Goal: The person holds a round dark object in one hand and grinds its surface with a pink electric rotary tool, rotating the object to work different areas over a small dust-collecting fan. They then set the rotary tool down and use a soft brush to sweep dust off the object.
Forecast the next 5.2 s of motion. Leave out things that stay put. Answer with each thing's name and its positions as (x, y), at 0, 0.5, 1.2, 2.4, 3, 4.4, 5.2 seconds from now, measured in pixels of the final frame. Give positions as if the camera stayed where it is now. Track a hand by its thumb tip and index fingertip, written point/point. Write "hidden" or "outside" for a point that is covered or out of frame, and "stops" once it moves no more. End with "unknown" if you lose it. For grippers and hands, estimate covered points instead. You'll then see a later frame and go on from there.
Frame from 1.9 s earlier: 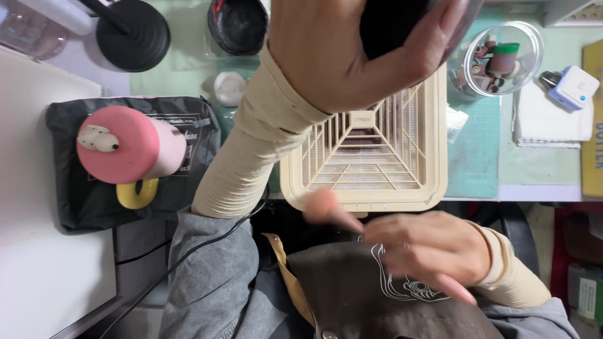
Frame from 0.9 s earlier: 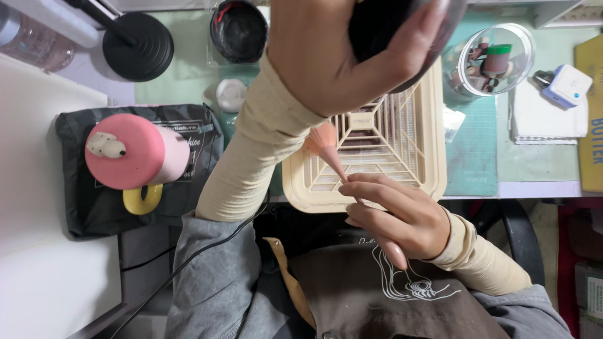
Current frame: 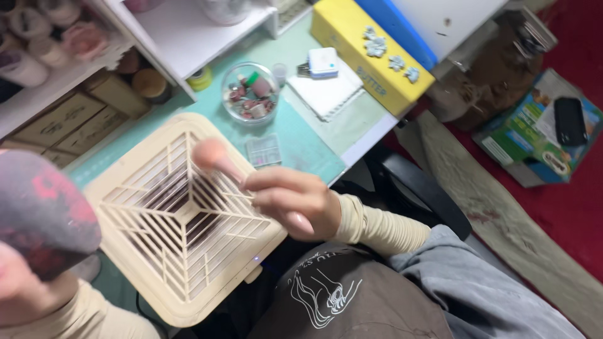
round black bowl with red patches: (42, 207) (76, 186) (109, 169) outside outside outside (165, 152)
pink electric rotary tool: outside outside outside outside outside outside (55, 150)
soft pink dusting brush: (241, 179) (277, 159) (314, 164) (175, 147) (122, 152) (152, 237) (279, 174)
left hand: (31, 234)/(23, 178) (76, 194)/(21, 143) (117, 170)/(58, 125) outside outside outside (169, 139)/(140, 113)
right hand: (261, 212)/(258, 207) (305, 157)/(300, 162) (344, 161)/(340, 168) (180, 121)/(178, 132) (140, 149)/(143, 159) (140, 236)/(152, 235) (392, 168)/(338, 158)

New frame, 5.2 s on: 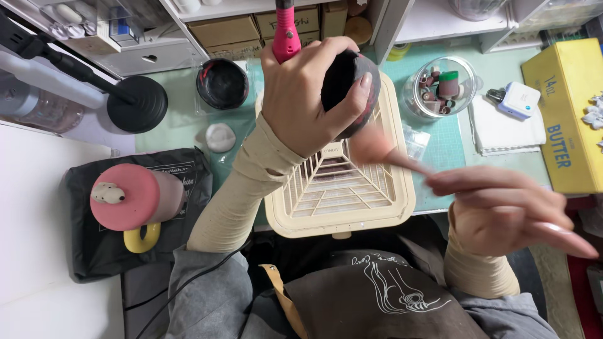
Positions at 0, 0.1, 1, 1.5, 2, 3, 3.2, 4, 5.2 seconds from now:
round black bowl with red patches: (351, 92) (354, 90) (338, 85) (322, 131) (324, 134) (323, 147) (319, 138) (297, 139) (303, 140)
pink electric rotary tool: (286, 42) (287, 44) (270, 38) (287, 70) (290, 76) (279, 90) (268, 91) (238, 101) (248, 101)
soft pink dusting brush: (424, 170) (436, 158) (449, 155) (417, 113) (405, 113) (402, 153) (400, 148) (351, 198) (507, 34)
left hand: (367, 84)/(356, 50) (367, 82)/(355, 50) (351, 76)/(321, 12) (337, 157)/(337, 74) (336, 164)/(337, 90) (325, 175)/(326, 107) (318, 174)/(324, 109) (300, 181)/(289, 125) (300, 184)/(300, 121)
right hand: (562, 237)/(506, 193) (554, 238)/(499, 190) (546, 208)/(496, 175) (492, 133)/(473, 121) (476, 129)/(463, 125) (458, 152)/(437, 154) (444, 157)/(429, 156) (396, 215)/(389, 220) (529, 26)/(513, 50)

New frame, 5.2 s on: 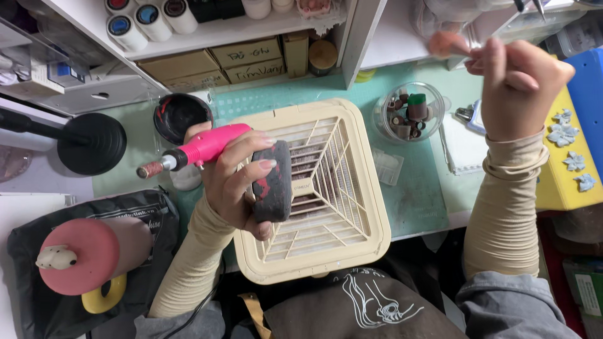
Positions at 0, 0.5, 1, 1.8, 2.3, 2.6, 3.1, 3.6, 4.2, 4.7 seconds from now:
round black bowl with red patches: (271, 181) (277, 172) (274, 177) (265, 172) (254, 159) (259, 159) (253, 154) (252, 170) (266, 180) (282, 191)
pink electric rotary tool: (207, 146) (218, 145) (229, 140) (195, 131) (184, 123) (192, 125) (183, 124) (182, 129) (196, 153) (195, 167)
soft pink dusting brush: (471, 53) (356, 195) (364, 175) (370, 190) (327, 209) (322, 229) (319, 215) (337, 164) (373, 132) (303, 129)
left hand: (271, 229)/(267, 160) (293, 221)/(250, 173) (297, 207)/(252, 188) (265, 215)/(266, 156) (245, 198)/(244, 137) (247, 197)/(245, 139) (256, 181)/(239, 132) (234, 217)/(240, 150) (263, 233)/(257, 175) (277, 228)/(253, 176)
right hand: (491, 46)/(478, 67) (490, 206)/(419, 189) (427, 177)/(415, 190) (452, 223)/(394, 213) (369, 221)/(366, 222) (367, 245)/(369, 239) (349, 241)/(357, 234) (397, 164)/(373, 170) (386, 188)/(363, 140) (290, 239)/(277, 140)

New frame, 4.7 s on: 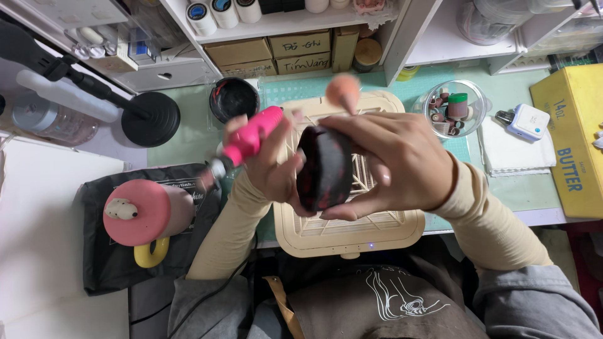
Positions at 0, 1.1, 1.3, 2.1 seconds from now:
round black bowl with red patches: (324, 169) (320, 137) (322, 136) (336, 159)
pink electric rotary tool: (247, 139) (249, 95) (262, 100) (276, 114)
soft pink dusting brush: (351, 111) (397, 192) (401, 197) (424, 157)
left hand: (312, 207)/(301, 151) (337, 183)/(306, 99) (337, 186)/(312, 106) (332, 180)/(327, 139)
right hand: (328, 216)/(325, 120) (489, 244)/(458, 239) (489, 232)/(465, 234) (553, 184)/(462, 149)

